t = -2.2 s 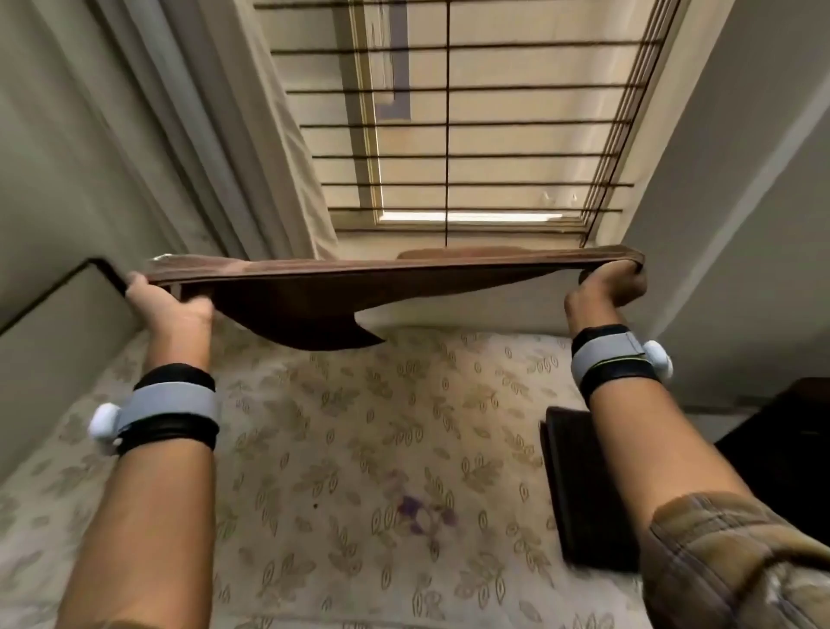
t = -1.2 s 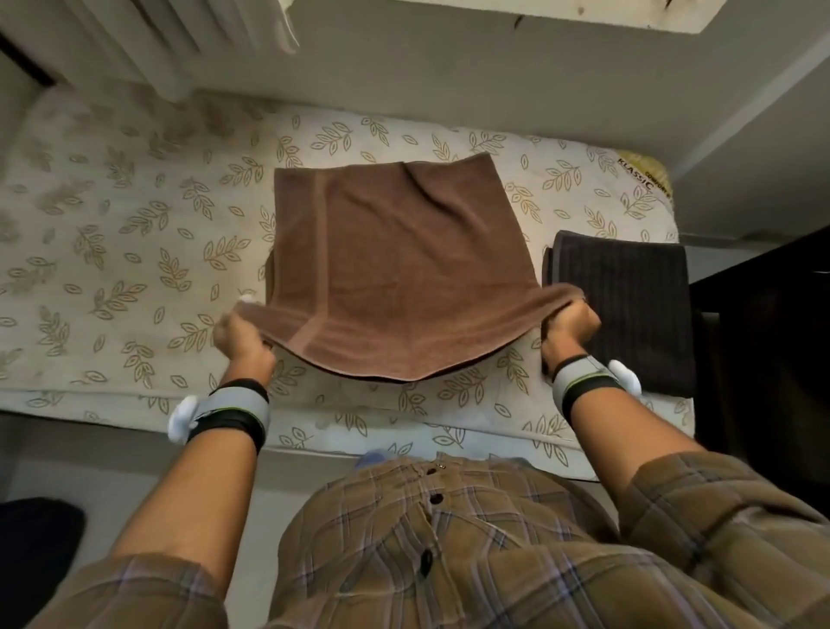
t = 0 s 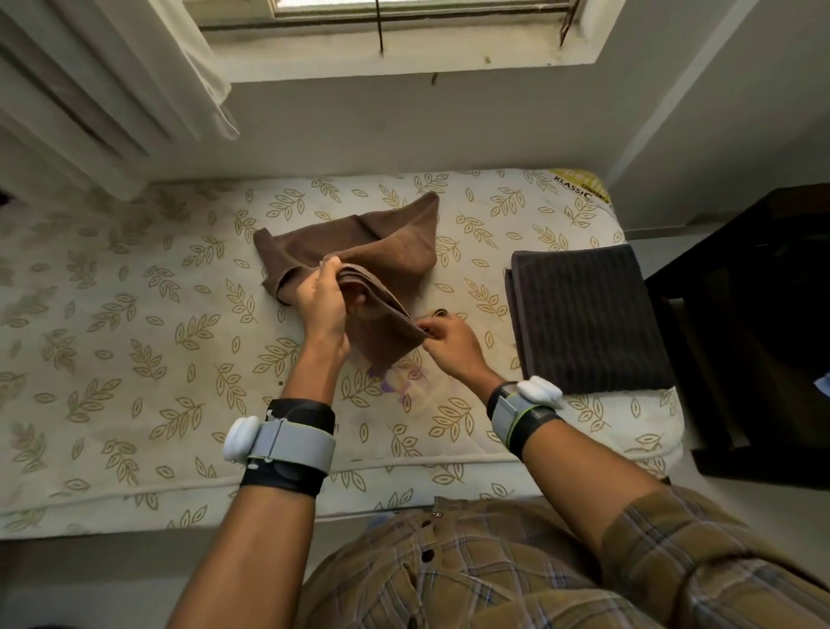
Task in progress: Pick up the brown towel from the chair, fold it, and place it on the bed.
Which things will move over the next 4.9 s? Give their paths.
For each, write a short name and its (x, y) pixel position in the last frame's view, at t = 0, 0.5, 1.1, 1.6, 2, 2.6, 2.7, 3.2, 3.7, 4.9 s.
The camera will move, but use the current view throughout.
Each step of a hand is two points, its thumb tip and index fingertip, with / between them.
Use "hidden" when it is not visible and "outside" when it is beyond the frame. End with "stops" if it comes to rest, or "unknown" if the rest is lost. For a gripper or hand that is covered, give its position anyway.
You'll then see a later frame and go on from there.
brown towel: (372, 270) (369, 267) (328, 262) (331, 273) (325, 234) (313, 211) (344, 279) (380, 365) (382, 345) (577, 265)
left hand: (336, 258)/(349, 264) (321, 234)/(334, 238) (138, 195)/(156, 193) outside (43, 27)/(70, 61) (138, 210)/(147, 240) (204, 292)/(218, 303) (293, 364)/(295, 381) (335, 338)/(309, 337) (509, 275)/(526, 256)
right hand: (425, 342)/(411, 326) (436, 340)/(443, 332) (467, 211)/(457, 181) outside outside (440, 160)/(439, 166) (447, 265)/(452, 266) (450, 333)/(450, 333) (420, 310)/(438, 302) (667, 249)/(655, 234)

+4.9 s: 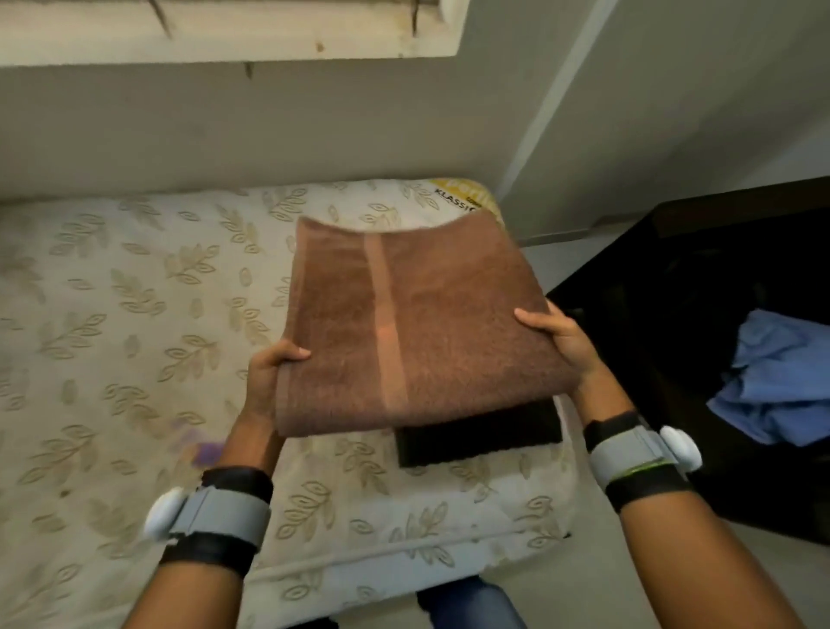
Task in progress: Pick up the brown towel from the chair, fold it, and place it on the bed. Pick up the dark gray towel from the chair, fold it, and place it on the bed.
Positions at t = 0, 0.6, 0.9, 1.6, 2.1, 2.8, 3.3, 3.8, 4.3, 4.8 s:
brown towel: (415, 327) (458, 358) (456, 371) (477, 358) (477, 358) hidden hidden hidden hidden hidden
dark gray towel: (700, 305) (700, 305) (700, 305) (700, 305) (700, 305) (706, 314) (757, 297) outside outside outside
left hand: (310, 357)/(334, 327) (407, 401)/(391, 389) (407, 422)/(379, 414) (573, 398)/(577, 399) (775, 387)/(784, 388) (739, 267)/(741, 259) (778, 254)/(773, 257) outside outside outside
right hand: (513, 312)/(501, 289) (547, 401)/(543, 392) (544, 432)/(544, 422) (646, 417)/(642, 415) outside (768, 286)/(759, 274) outside outside outside outside

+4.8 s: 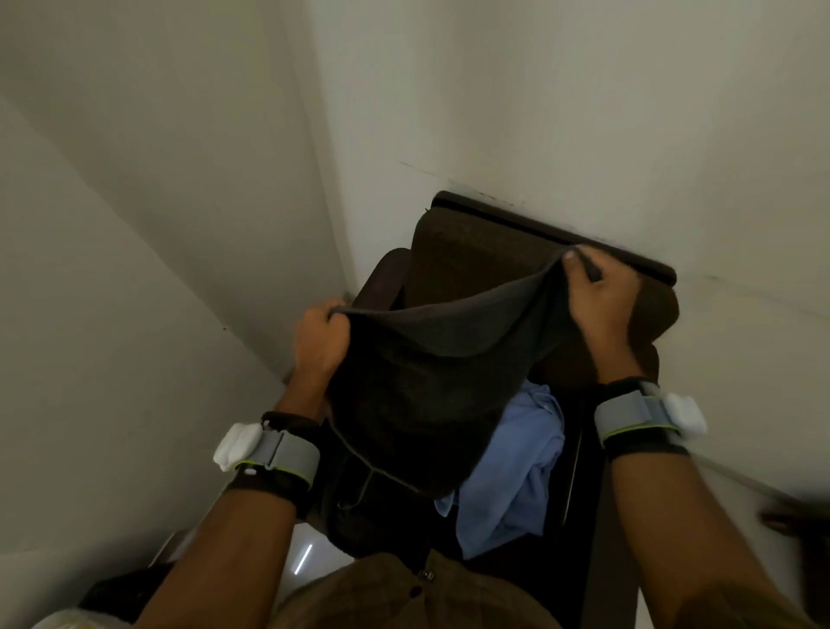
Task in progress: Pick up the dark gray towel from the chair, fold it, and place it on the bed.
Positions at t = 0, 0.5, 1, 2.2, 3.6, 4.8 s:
dark gray towel: (421, 389) (418, 422) (400, 433) (383, 436) (364, 393) (408, 427)
left hand: (341, 318)/(350, 327) (406, 317)/(409, 324) (372, 352)/(376, 347) (314, 289)/(323, 289) (274, 238)/(285, 243) (424, 342)/(419, 350)
right hand: (570, 253)/(571, 247) (411, 310)/(408, 306) (423, 390)/(422, 365) (378, 351)/(392, 369) (416, 423)/(419, 407) (422, 333)/(449, 343)

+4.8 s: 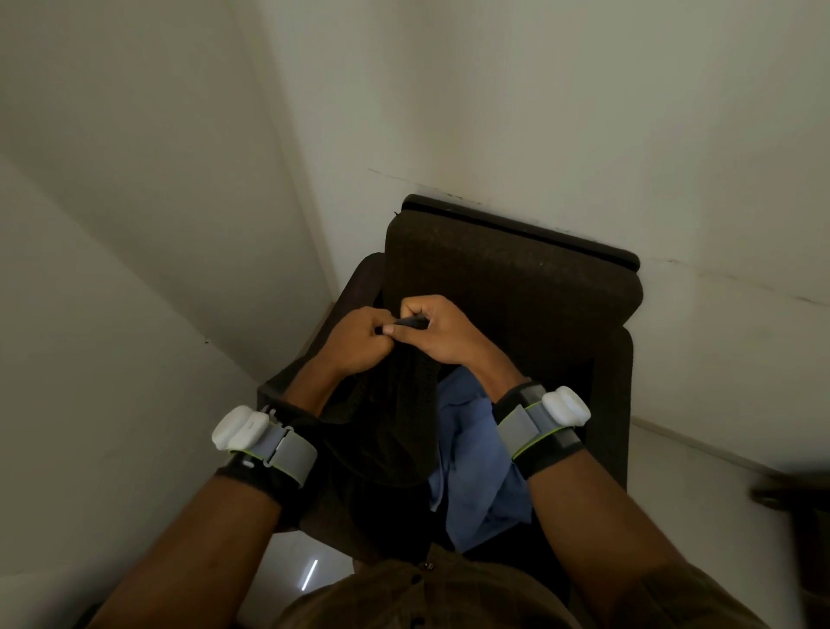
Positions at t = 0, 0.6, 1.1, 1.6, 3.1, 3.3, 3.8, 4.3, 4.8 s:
dark gray towel: (383, 421) (380, 352) (379, 346) (356, 363) (384, 425) (389, 433) (404, 432) (384, 451) (383, 456)
left hand: (390, 336)/(385, 344) (246, 192)/(257, 181) (293, 244)/(313, 230) (295, 252)/(313, 238) (393, 343)/(399, 357) (413, 368)/(406, 378) (423, 364)/(391, 394) (423, 301)/(402, 335) (387, 313)/(371, 329)
right hand: (388, 328)/(413, 336) (420, 350)/(416, 366) (420, 335)/(419, 323) (390, 413)/(398, 403) (417, 386)/(393, 378) (402, 345)/(399, 350) (441, 340)/(442, 338) (382, 356)/(369, 361) (386, 344)/(379, 361)

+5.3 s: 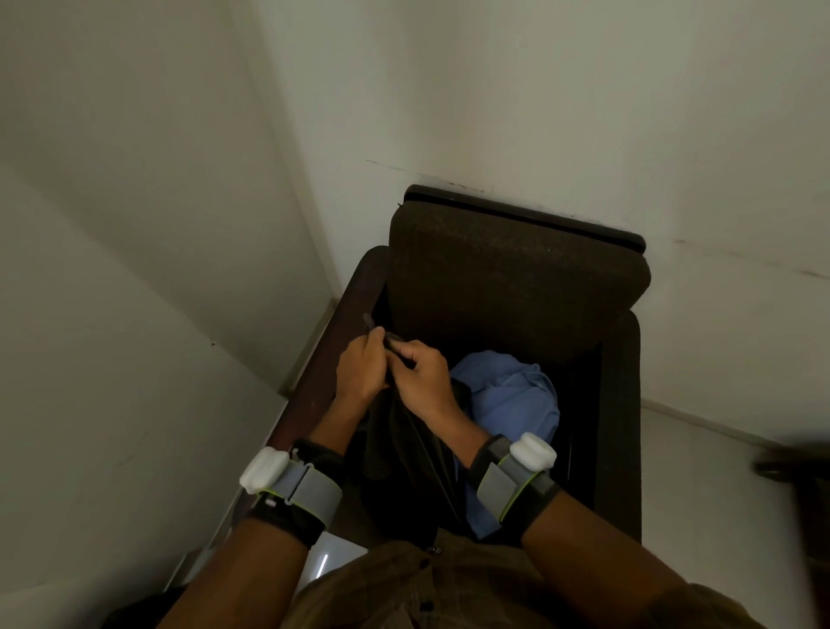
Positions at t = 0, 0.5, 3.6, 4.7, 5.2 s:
dark gray towel: (409, 454) (413, 450) (496, 376) (477, 461) (487, 427)
left hand: (380, 328)/(393, 351) (387, 333)/(400, 353) (170, 323)/(184, 319) (468, 352)/(478, 378) (476, 339)/(485, 354)
right hand: (387, 353)/(377, 346) (413, 326)/(407, 319) outside/(824, 381) (481, 365)/(471, 376) (505, 439)/(514, 399)

